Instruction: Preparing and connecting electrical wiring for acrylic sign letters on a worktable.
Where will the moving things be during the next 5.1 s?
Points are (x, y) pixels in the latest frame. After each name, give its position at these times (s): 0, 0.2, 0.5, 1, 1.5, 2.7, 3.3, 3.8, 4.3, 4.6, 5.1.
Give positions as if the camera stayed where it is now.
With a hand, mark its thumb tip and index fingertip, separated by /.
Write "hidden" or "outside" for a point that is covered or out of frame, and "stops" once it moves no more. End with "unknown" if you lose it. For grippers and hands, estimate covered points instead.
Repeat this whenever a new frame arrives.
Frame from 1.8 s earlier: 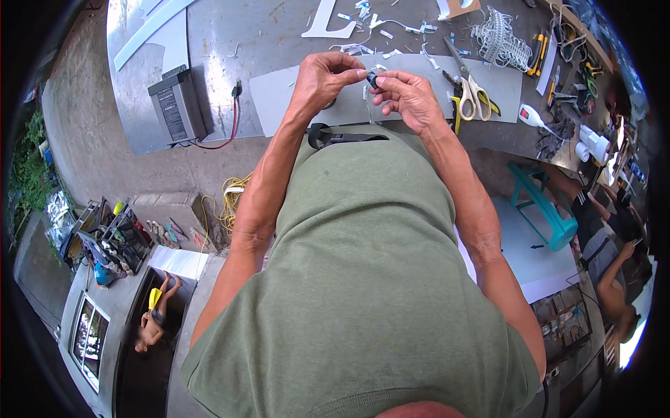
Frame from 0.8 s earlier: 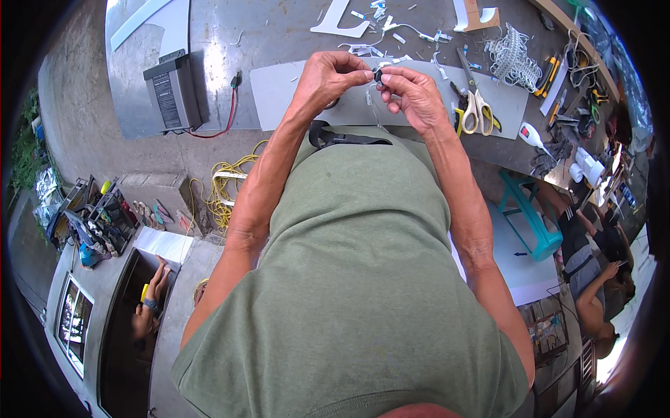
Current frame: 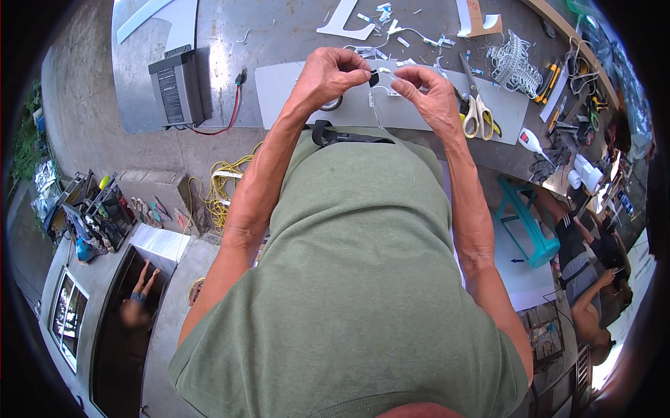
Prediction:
white wire string with LED modules: (384, 73) (383, 75) (374, 86) (376, 89) (379, 93) stops
right hand: (391, 86)/(390, 78) (384, 85)/(385, 59) (378, 81)/(373, 69) (378, 81)/(378, 73) (381, 81)/(378, 74) (382, 76)/(382, 78) (384, 75)/(383, 78) (383, 77)/(382, 79) (378, 85)/(380, 76) (376, 86)/(374, 72) (382, 84)/(376, 77)

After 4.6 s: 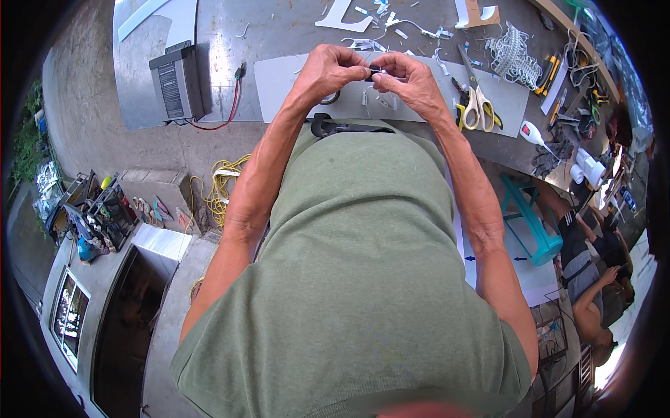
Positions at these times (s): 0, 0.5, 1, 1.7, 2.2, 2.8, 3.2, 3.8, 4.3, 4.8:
small piece of black electrical tape: (373, 72) (372, 74) (375, 78) (377, 83) (376, 84) (372, 91) (374, 95) (376, 90) stops
left hand: (368, 72)/(364, 71) (370, 71)/(366, 71) (370, 74)/(365, 72) (373, 78)/(370, 74) (372, 79)/(372, 74) (369, 86)/(367, 83) (373, 89)/(369, 86) (371, 85)/(369, 86) stops
right hand: (376, 78)/(374, 65) (382, 76)/(375, 70) (392, 76)/(390, 77) (384, 70)/(378, 79) (384, 72)/(376, 83) (377, 84)/(377, 91) (379, 88)/(382, 91) (388, 80)/(381, 76) (380, 96)/(380, 81) (388, 93)/(384, 88)

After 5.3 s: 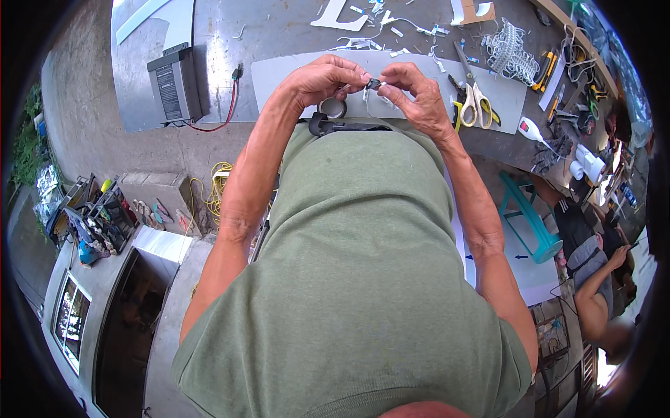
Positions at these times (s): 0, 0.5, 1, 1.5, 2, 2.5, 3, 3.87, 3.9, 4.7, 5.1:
small piece of black electrical tape: (374, 84) (376, 85) (374, 87) (380, 79) (385, 79) (386, 82) (384, 86) (387, 78) (387, 79) (387, 84) (390, 86)
white wire string with LED modules: (380, 93) (384, 92) (380, 92) (382, 97) (384, 98) (388, 100) (383, 99) (383, 90) (383, 90) (395, 89) (399, 91)
left hand: (365, 80)/(368, 83) (369, 79)/(367, 87) (367, 83)/(369, 88) (370, 86)/(369, 80) (378, 93)/(375, 85) (383, 94)/(376, 89) (381, 88)/(378, 94) (380, 92)/(374, 84) (380, 91)/(374, 83) (379, 88)/(379, 77) (382, 91)/(380, 79)
right hand: (381, 90)/(384, 76) (385, 89)/(379, 77) (382, 90)/(378, 82) (380, 85)/(382, 82) (384, 86)/(387, 86) (385, 89)/(399, 65) (384, 97)/(400, 66) (393, 90)/(391, 81) stops

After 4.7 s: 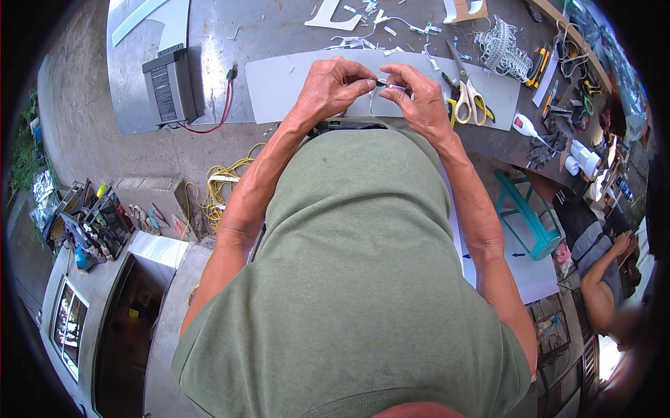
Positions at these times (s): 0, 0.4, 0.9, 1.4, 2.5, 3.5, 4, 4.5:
white wire string with LED modules: (389, 87) (393, 89) (391, 89) (376, 85) (375, 85) (387, 89) (379, 86) (378, 88)
left hand: (373, 86)/(373, 76) (376, 89)/(374, 78) (375, 86)/(371, 89) (371, 84)/(371, 87) (370, 89)/(371, 89) (376, 82)/(375, 88) (376, 88)/(371, 83) (371, 89)/(374, 81)

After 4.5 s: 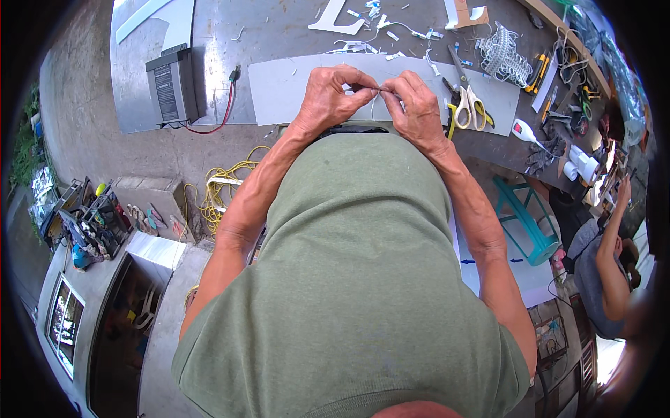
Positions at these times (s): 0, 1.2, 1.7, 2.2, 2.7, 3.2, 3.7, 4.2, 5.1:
small piece of black electrical tape: (380, 90) (376, 94) (380, 94) (386, 95) (383, 92) (385, 92) (377, 75) (382, 77) hidden
white wire string with LED modules: (379, 92) (378, 90) (383, 91) (396, 98) (382, 89) (383, 94) (391, 77) (393, 71) (381, 64)
left hand: (373, 93)/(376, 85) (371, 91)/(371, 94) (377, 98)/(376, 91) (377, 94)/(376, 95) (380, 94)/(378, 90) (383, 96)/(379, 86) (372, 77)/(370, 79) (373, 77)/(375, 78) (375, 67)/(374, 75)
right hand: (385, 95)/(387, 89) (382, 101)/(384, 91) (383, 99)/(385, 96) (385, 99)/(393, 84) (388, 97)/(390, 92) (387, 98)/(393, 93) (415, 77)/(414, 71) (389, 83)/(391, 77) (385, 94)/(391, 82)

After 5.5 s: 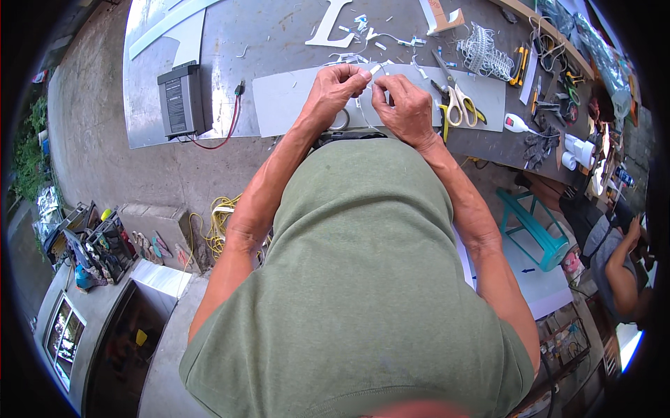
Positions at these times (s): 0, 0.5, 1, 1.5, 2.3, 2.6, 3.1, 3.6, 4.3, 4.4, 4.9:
small piece of black electrical tape: hidden hidden (372, 87) (375, 94) hidden hidden (384, 102) hidden hidden hidden hidden
white wire string with LED modules: (375, 71) (377, 72) (382, 87) (381, 96) (385, 107) (389, 106) (388, 110) (381, 109) (385, 114) (387, 113) (395, 116)
left hand: (370, 75)/(369, 82) (370, 74)/(373, 81) (365, 79)/(372, 85) (367, 90)/(367, 89) (380, 96)/(385, 95) (383, 103)/(386, 104) (380, 101)/(386, 100) (378, 90)/(379, 92) (381, 106)/(382, 99) (384, 107)/(385, 100) (389, 110)/(391, 103)
right hand: (375, 92)/(379, 84) (382, 87)/(379, 93) (385, 93)/(378, 79) (394, 97)/(396, 92) (398, 103)/(397, 90) (395, 103)/(387, 91) (398, 103)/(396, 98) (387, 108)/(389, 102) (394, 111)/(396, 106) (396, 111)/(397, 105) (400, 115)/(401, 111)

